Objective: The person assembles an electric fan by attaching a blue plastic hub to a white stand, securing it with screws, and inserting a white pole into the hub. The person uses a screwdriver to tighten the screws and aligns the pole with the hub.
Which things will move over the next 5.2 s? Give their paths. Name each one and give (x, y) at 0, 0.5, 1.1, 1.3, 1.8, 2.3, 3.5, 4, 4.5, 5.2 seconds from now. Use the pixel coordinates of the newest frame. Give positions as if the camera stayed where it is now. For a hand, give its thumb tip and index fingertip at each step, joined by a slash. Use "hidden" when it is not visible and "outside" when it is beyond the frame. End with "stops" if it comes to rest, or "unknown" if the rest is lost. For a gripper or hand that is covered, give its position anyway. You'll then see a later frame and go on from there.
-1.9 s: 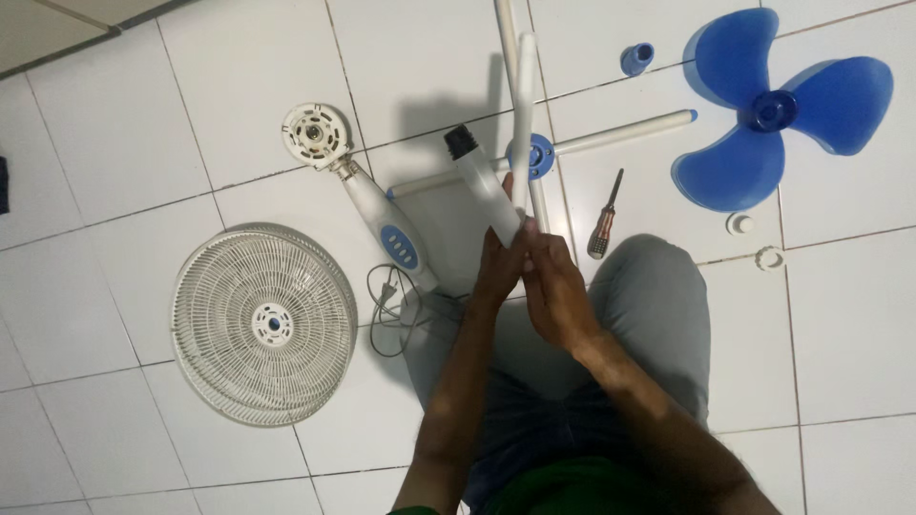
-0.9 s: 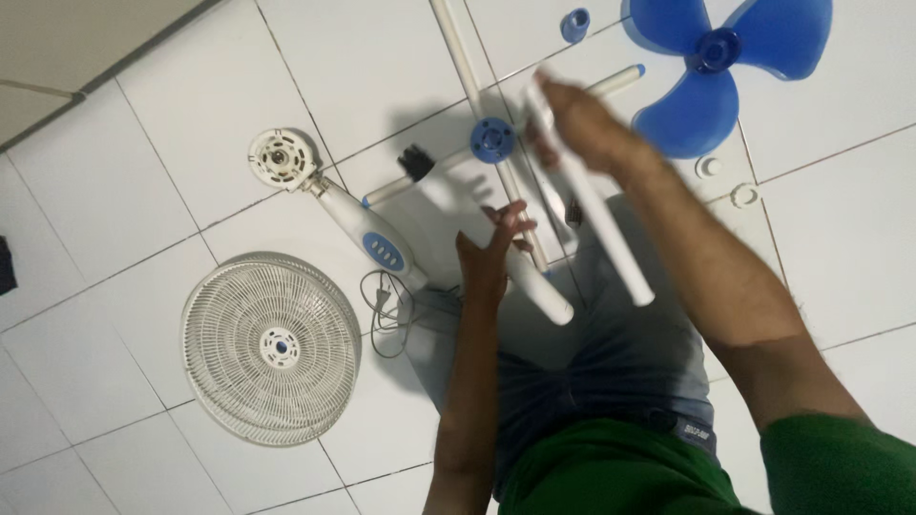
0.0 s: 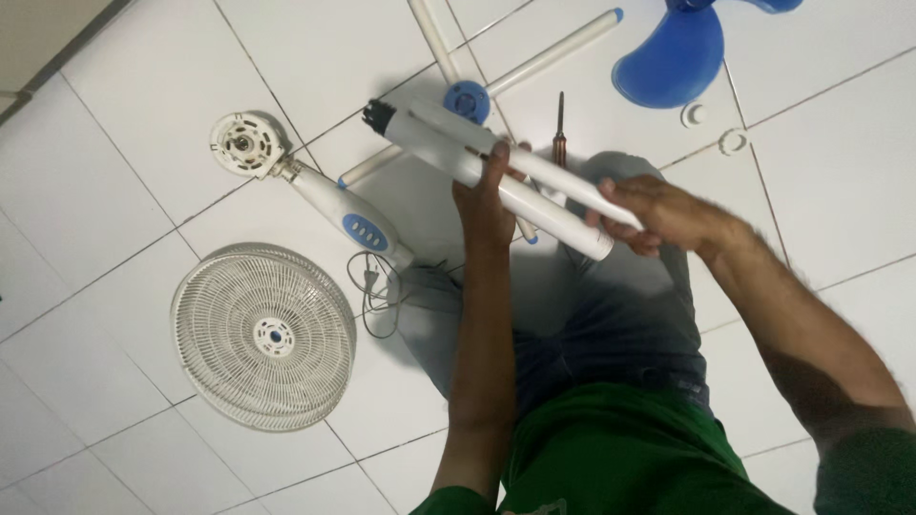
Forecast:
thick white pole with black threaded tip: (490, 180) (478, 171) (489, 185) (464, 181) (444, 179) (428, 160) (479, 175) (453, 172) (449, 176) (431, 174)
thin white inner tube: (527, 163) (509, 148) (498, 161) (519, 172) (539, 182) (733, 195) (641, 231) (614, 232) (611, 238) (597, 234)
left hand: (503, 151)/(487, 134) (484, 139)/(464, 127) (495, 152)/(478, 139) (483, 157)/(468, 144) (441, 142)/(435, 127) (354, 131)/(392, 133) (430, 142)/(457, 149) (404, 138)/(430, 145) (401, 138)/(426, 146) (380, 140)/(412, 149)
right hand: (605, 183)/(598, 224) (543, 223)/(544, 189) (529, 174)/(532, 145) (534, 179)/(536, 190) (627, 223)/(630, 228) (809, 247)/(803, 243) (637, 231)/(636, 213) (633, 220)/(613, 211) (603, 245)/(611, 222) (597, 242)/(597, 222)

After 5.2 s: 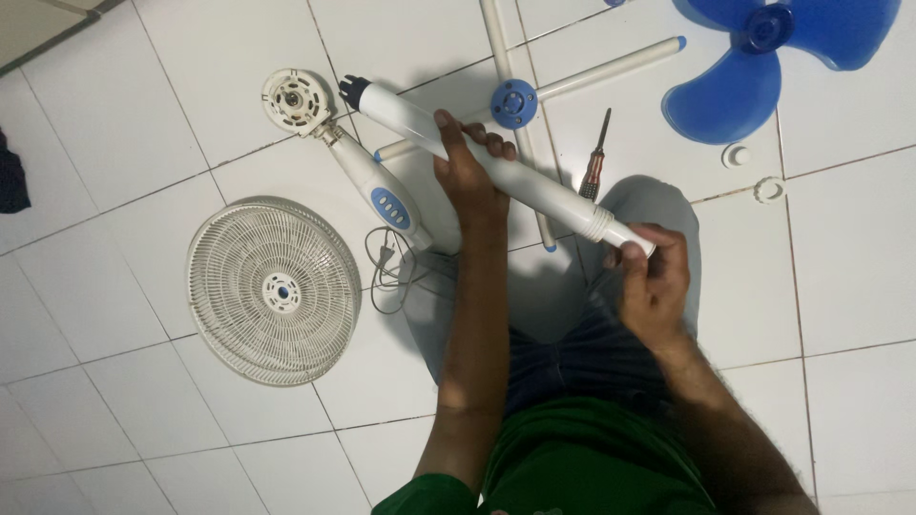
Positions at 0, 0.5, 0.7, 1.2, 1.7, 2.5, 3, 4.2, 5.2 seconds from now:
thick white pole with black threaded tip: (478, 156) (471, 158) (473, 155) (474, 157) (478, 158) (485, 162) (504, 159) (649, 192) (690, 178)
left hand: (437, 114)/(465, 130) (426, 118)/(456, 130) (429, 115)/(456, 128) (431, 110)/(457, 124) (429, 112)/(458, 126) (432, 118)/(461, 130) (463, 134)/(488, 129) (499, 161)/(519, 164) (511, 175)/(527, 177)
right hand: (628, 248)/(632, 229) (624, 246)/(630, 230) (616, 246)/(627, 230) (613, 255)/(625, 240) (603, 251)/(616, 234) (607, 239)/(599, 217) (628, 218)/(620, 201) (767, 234)/(817, 217) (857, 194)/(837, 198)

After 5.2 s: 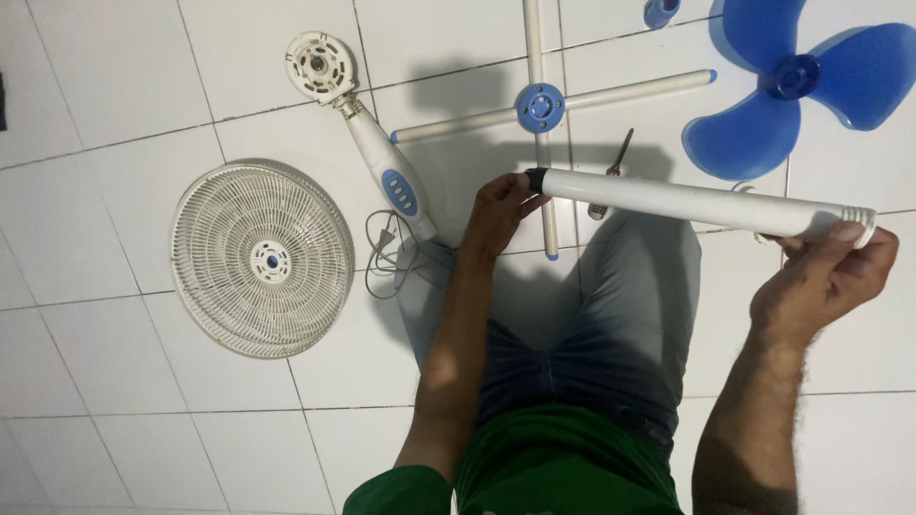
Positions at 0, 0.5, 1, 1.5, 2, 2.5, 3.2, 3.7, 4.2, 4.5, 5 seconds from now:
thick white pole with black threaded tip: (696, 203) (675, 202) (620, 204) (571, 209) (525, 203) (555, 196) (530, 76) (562, 119) (550, 169) (528, 213) (522, 225)
thin white inner tube: hidden (501, 167) (479, 139) (466, 118) (448, 107) (531, 89) (597, 38) (662, 41) (603, 85) (592, 97) (577, 118)
blue plastic locking collar: (661, 11) (661, 11) (661, 11) (661, 11) (661, 11) (661, 11) (661, 11) (661, 11) (661, 11) (661, 11) (678, 1)
left hand: (522, 177)/(536, 182) (485, 165)/(499, 167) (478, 149)/(461, 124) (457, 120)/(469, 109) (441, 112)/(456, 91) (537, 105)/(536, 67) (527, 51)/(506, 8) (607, 139)/(582, 61) (577, 159)/(560, 148) (569, 172)/(559, 161) (561, 193)/(551, 183)
right hand: (849, 237)/(828, 239) (822, 236)/(815, 242) (720, 230)/(707, 237) (636, 263)/(630, 244) (567, 267)/(565, 238) (538, 155)/(556, 89) (561, 65)/(571, 39) (613, 72)/(620, 69) (590, 104)/(584, 124) (656, 27)/(684, 15) outside

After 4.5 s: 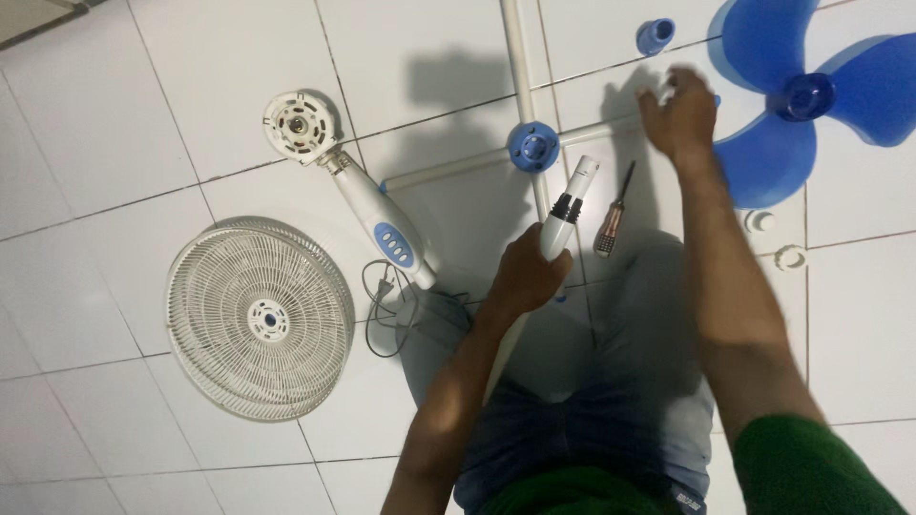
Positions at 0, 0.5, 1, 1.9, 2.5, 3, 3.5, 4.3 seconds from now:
thick white pole with black threaded tip: (527, 293) (521, 309) (528, 344) (541, 331) (543, 330) (543, 324) stops
thin white inner tube: (582, 176) (569, 199) (588, 223) (598, 242) (597, 252) (611, 229) stops
blue plastic locking collar: (655, 36) (660, 61) (639, 224) (634, 236) (618, 223) (586, 253) stops
left hand: (565, 253)/(554, 237) (559, 277)/(547, 262) (571, 306)/(559, 289) (575, 313)/(557, 290) (578, 312)/(559, 296) (574, 310)/(553, 290) (570, 307)/(552, 284) (574, 305)/(559, 284)
right hand: (640, 91)/(667, 76) (677, 54)/(674, 50) (609, 220)/(603, 188) (604, 237)/(606, 223) (619, 227)/(632, 183) (593, 268)/(599, 219) (654, 252)/(592, 243) (630, 267)/(609, 237)

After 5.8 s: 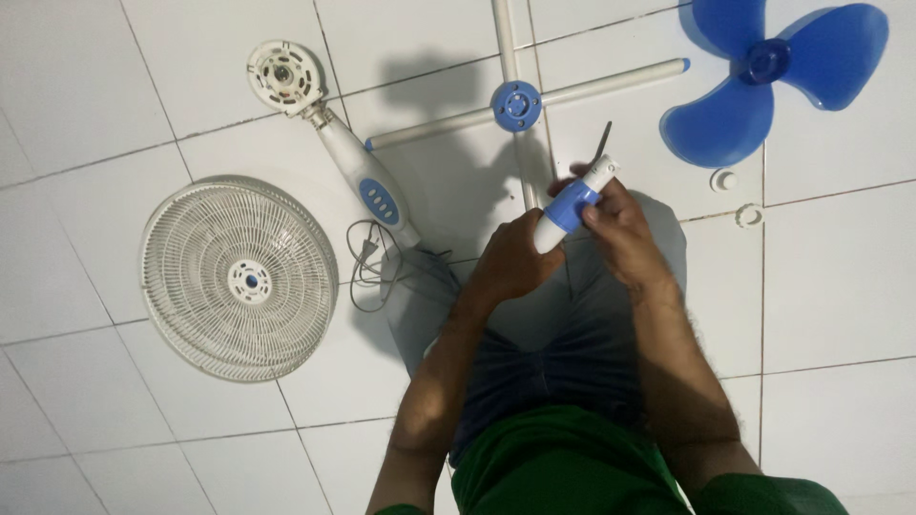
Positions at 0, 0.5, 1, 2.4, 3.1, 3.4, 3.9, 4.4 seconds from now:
thick white pole with black threaded tip: (524, 260) (521, 263) (510, 266) (530, 210) (532, 89) (512, 96) (485, 104) (495, 104)
thin white inner tube: (601, 173) (600, 176) (602, 174) (666, 157) (653, 51) (611, 68) (546, 86) (565, 86)
blue plastic locking collar: (572, 205) (570, 207) (569, 206) (612, 178) (597, 69) (565, 81) (516, 95) (531, 94)
left hand: (560, 251)/(547, 232) (557, 253)/(548, 234) (557, 251)/(541, 226) (579, 196)/(574, 168) (532, 134)/(507, 94) (530, 127)/(513, 100) (529, 123)/(515, 99) (535, 127)/(520, 104)
right hand: (583, 213)/(579, 180) (582, 217)/(574, 183) (575, 214)/(577, 185) (601, 185)/(618, 155) (578, 81)/(611, 39) (544, 98)/(574, 50) (521, 121)/(526, 65) (517, 122)/(555, 71)

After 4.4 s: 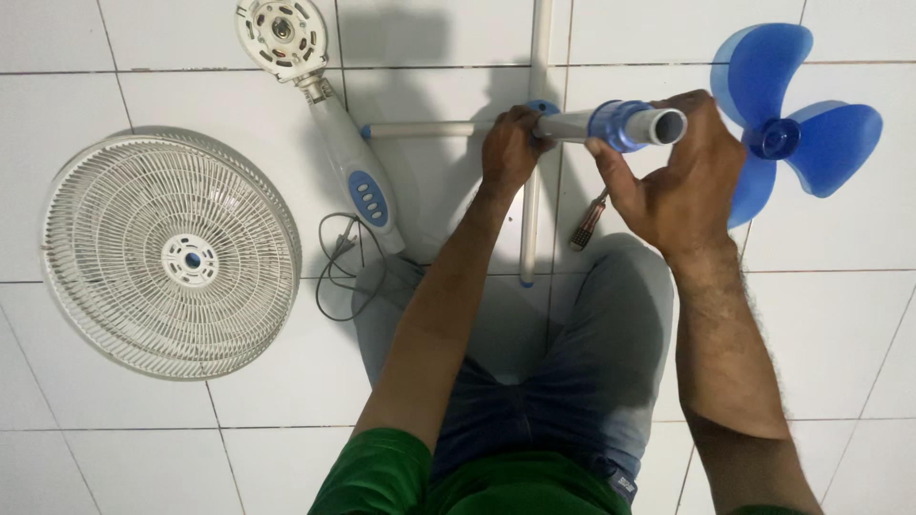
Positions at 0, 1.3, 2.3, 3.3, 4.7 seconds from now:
thin white inner tube: (655, 126) (664, 128) (650, 142) (655, 143) (616, 135)
blue plastic locking collar: (615, 126) (621, 124) (612, 137) (617, 136) (595, 131)
right hand: (592, 150)/(649, 108) (577, 143)/(633, 97) (579, 163)/(631, 108) (592, 169)/(633, 103) (566, 152)/(614, 111)

